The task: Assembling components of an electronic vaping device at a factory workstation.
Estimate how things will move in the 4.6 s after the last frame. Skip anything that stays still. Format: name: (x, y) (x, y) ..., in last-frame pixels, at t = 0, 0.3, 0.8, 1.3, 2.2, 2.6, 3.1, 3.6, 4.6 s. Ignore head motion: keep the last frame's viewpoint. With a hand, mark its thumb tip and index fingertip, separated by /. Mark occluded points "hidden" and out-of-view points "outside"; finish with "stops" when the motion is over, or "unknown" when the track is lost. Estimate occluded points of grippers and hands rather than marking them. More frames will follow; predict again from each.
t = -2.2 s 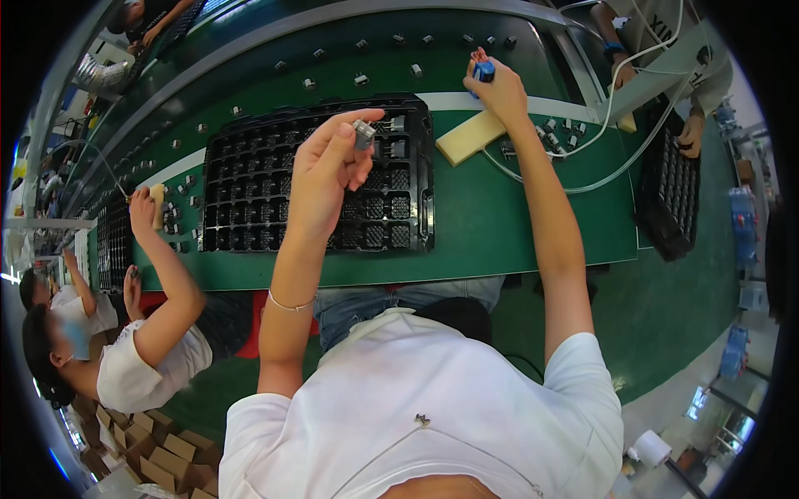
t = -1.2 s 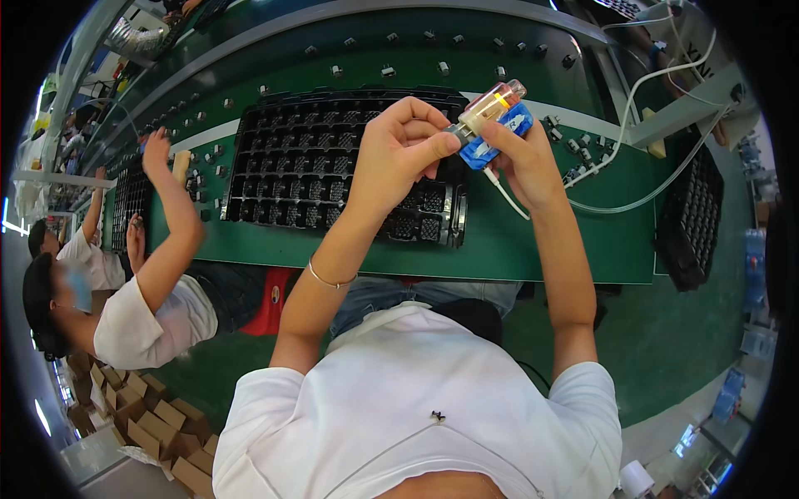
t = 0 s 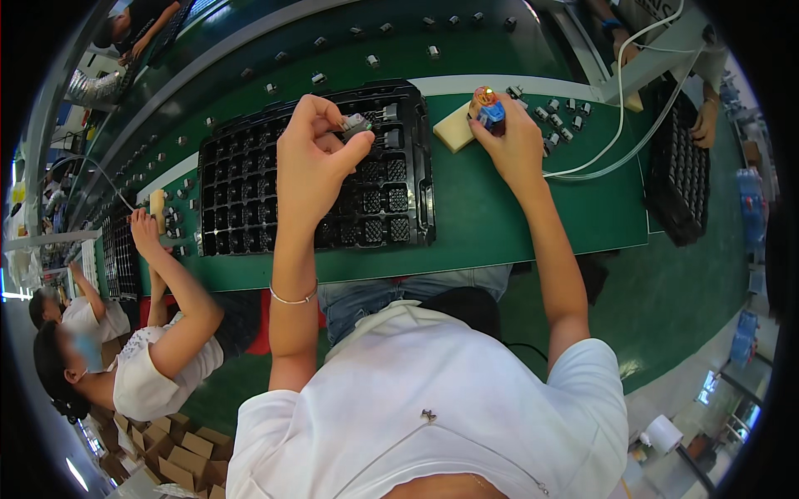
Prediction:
blue and clear tester with white cable: (488, 110) (483, 67) (475, 35) (455, 116) (502, 115) (488, 116) stops
small grey pronged component: (355, 126) (359, 122) (379, 109) (413, 131) hidden hidden hidden hidden hidden
small grey pronged component: hidden hidden hidden hidden hidden hidden (376, 99) (392, 131) (393, 143)
left hand: (368, 135)/(343, 124) (372, 130)/(359, 112) (379, 124)/(363, 107) (423, 149)/(400, 125) (396, 132)/(359, 129) (398, 107)/(358, 115) (386, 105)/(357, 103) (400, 141)/(385, 128) (400, 151)/(388, 139)
right hand: (474, 122)/(492, 96) (465, 76)/(480, 63) (453, 45)/(459, 38) (444, 123)/(430, 102) (490, 123)/(492, 97) (477, 125)/(491, 99) stops

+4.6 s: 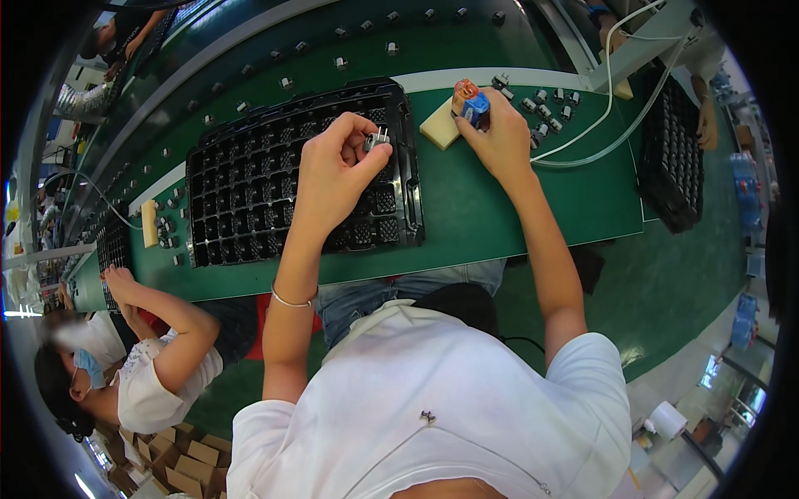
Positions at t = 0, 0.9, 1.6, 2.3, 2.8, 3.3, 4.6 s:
blue and clear tester with white cable: (472, 105) (474, 105) (473, 104) (446, 33) (440, 64) (440, 112) (471, 93)
small grey pronged component: (377, 142) (382, 145) (383, 145) (376, 132) (377, 116) (402, 130) hidden
left hand: (384, 150)/(372, 138) (389, 155)/(377, 143) (392, 154)/(380, 142) (382, 139)/(377, 127) (380, 129)/(365, 116) (400, 138)/(382, 127) (373, 129)/(352, 121)
right hand: (463, 117)/(475, 94) (462, 116)/(478, 102) (461, 118)/(477, 104) (435, 47)/(447, 34) (421, 66)/(411, 57) (435, 122)/(417, 105) (456, 101)/(470, 78)

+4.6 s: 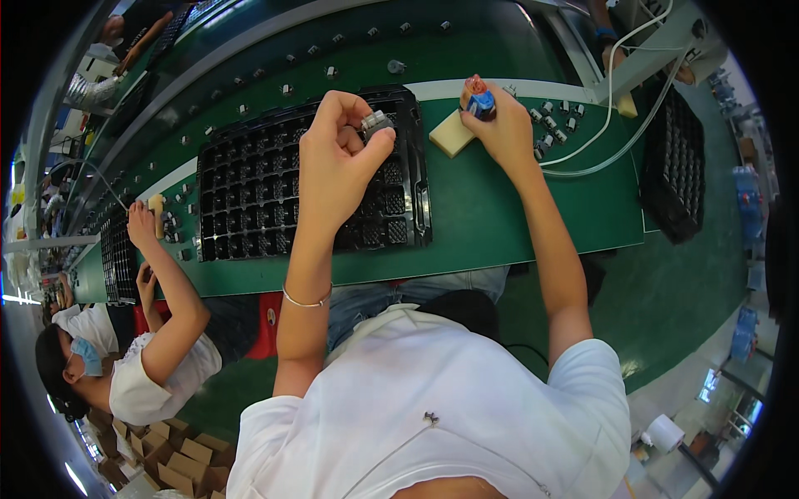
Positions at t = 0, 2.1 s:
left hand: (388, 133)/(367, 124) (282, 255)/(262, 213)
right hand: (466, 110)/(480, 88) (471, 125)/(482, 104)

